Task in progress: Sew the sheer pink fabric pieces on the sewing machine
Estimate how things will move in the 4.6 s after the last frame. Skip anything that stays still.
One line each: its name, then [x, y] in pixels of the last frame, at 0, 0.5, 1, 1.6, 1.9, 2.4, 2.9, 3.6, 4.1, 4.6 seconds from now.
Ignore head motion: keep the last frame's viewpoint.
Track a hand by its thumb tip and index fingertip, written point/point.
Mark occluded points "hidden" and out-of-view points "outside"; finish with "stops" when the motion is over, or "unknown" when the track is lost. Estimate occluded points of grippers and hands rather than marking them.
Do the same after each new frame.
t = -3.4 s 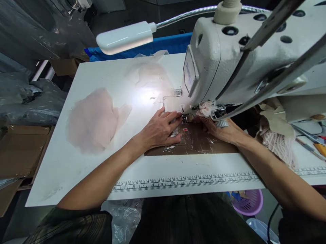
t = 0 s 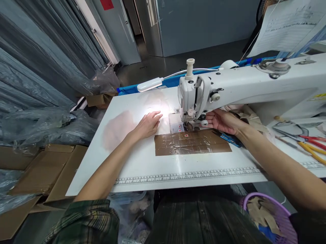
sheer pink fabric piece: hidden hidden [123, 135] [125, 134] [170, 150] [177, 154] [185, 175] [174, 143] [177, 141] [183, 144]
left hand: [158, 122]/[163, 118] [135, 131]/[138, 129] [115, 126]/[118, 129] [124, 129]/[127, 127] [172, 156]/[178, 154] [167, 138]/[167, 136] [187, 152]/[185, 158] [173, 120]/[171, 122] [185, 134]/[184, 137] [181, 137]/[182, 138]
right hand: [208, 108]/[202, 116] [201, 131]/[197, 129] [203, 132]/[200, 129] [202, 137]/[197, 134] [199, 138]/[194, 134] [198, 138]/[193, 134] [188, 148]/[173, 137] [191, 139]/[186, 133] [194, 140]/[187, 133] [195, 133]/[188, 132]

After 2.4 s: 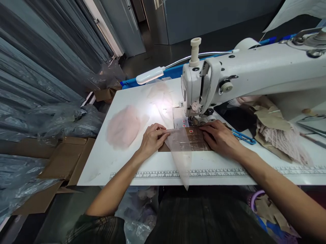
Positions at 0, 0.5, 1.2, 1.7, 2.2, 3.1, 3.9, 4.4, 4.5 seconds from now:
sheer pink fabric piece: [180, 150] [186, 177] [177, 139] [180, 137] [187, 140] [178, 136] [184, 127] [184, 135] [186, 135]
left hand: [170, 134]/[170, 132] [189, 153]/[187, 158] [176, 115]/[175, 117] [189, 131]/[188, 133] [184, 133]/[185, 134] [183, 125]/[180, 125] [179, 129]/[179, 130] [184, 145]/[188, 143] [185, 146]/[188, 144]
right hand: [204, 134]/[199, 130] [190, 148]/[174, 134] [196, 135]/[190, 129] [199, 137]/[191, 129] [200, 129]/[193, 128] [187, 142]/[190, 142] [201, 135]/[191, 132] [201, 147]/[189, 147] [204, 138]/[194, 138]

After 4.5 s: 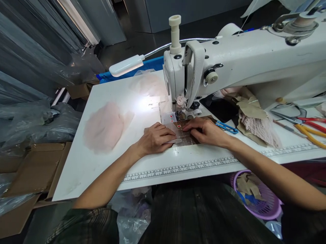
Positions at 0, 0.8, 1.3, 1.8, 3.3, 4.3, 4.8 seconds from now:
left hand: [173, 142]/[176, 140] [170, 134]/[175, 129] [175, 143]/[177, 138] [175, 140]/[175, 138] [178, 148]/[177, 139] [174, 144]/[175, 139] [174, 141]/[177, 139]
right hand: [192, 133]/[182, 134] [187, 135]/[178, 136] [187, 133]/[175, 133] [185, 131]/[175, 127] [187, 137]/[176, 137] [186, 134]/[175, 130] [186, 133]/[173, 127]

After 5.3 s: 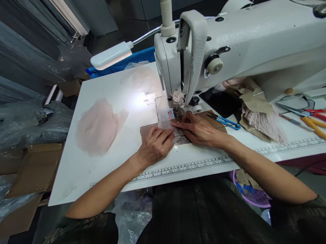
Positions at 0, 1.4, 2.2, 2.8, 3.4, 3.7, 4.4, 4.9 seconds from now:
sheer pink fabric piece: [171, 127] [170, 127] [170, 127] [172, 124] [171, 122] [171, 122] [170, 118] [170, 117]
left hand: [172, 141]/[176, 137] [170, 133]/[168, 126] [172, 134]/[170, 123] [172, 126]/[173, 116] [172, 125]/[173, 115] [172, 127]/[173, 115] [173, 125]/[172, 126] [174, 129]/[174, 125]
right hand: [184, 130]/[171, 125] [186, 134]/[173, 135] [186, 134]/[173, 135] [186, 129]/[175, 125] stops

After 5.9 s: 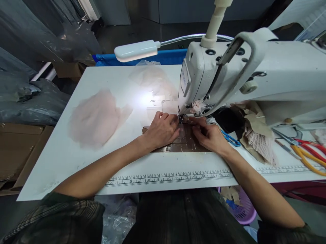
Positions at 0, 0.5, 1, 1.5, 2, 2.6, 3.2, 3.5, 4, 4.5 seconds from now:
sheer pink fabric piece: [173, 113] [173, 114] [177, 125] [178, 127] [177, 125] [176, 124] [174, 120] [174, 118] [174, 113] [172, 110]
left hand: [179, 129]/[177, 121] [175, 122]/[176, 122] [178, 137]/[177, 135] [177, 135]/[180, 135] [178, 139]/[180, 136] [178, 138]/[180, 137] [176, 140]/[180, 132] [177, 139]/[179, 128] [177, 138]/[179, 124] [177, 136]/[178, 122]
right hand: [195, 129]/[188, 123] [193, 131]/[188, 128] [190, 140]/[179, 137] [190, 141]/[179, 138] [191, 136]/[181, 127] [191, 136]/[180, 129] [188, 134]/[180, 125] [188, 135]/[180, 127] [190, 133]/[182, 125] [198, 120]/[191, 125]

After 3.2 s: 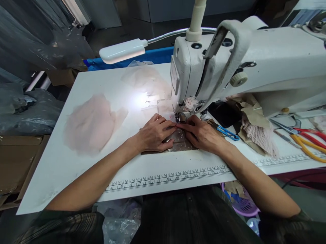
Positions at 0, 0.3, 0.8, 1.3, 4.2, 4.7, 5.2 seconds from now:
sheer pink fabric piece: [171, 119] [171, 118] [170, 112] [168, 110] hidden hidden hidden
sheer pink fabric piece: hidden hidden hidden hidden [84, 130] [93, 135] [114, 141]
left hand: [174, 139]/[177, 131] [175, 138]/[176, 128] [175, 137]/[176, 123] [175, 136]/[175, 121] [62, 120]/[67, 115] [97, 135]/[99, 135] [115, 133]/[119, 136]
right hand: [186, 132]/[177, 124] [186, 133]/[177, 126] [188, 131]/[179, 124] [194, 117]/[188, 123] unknown

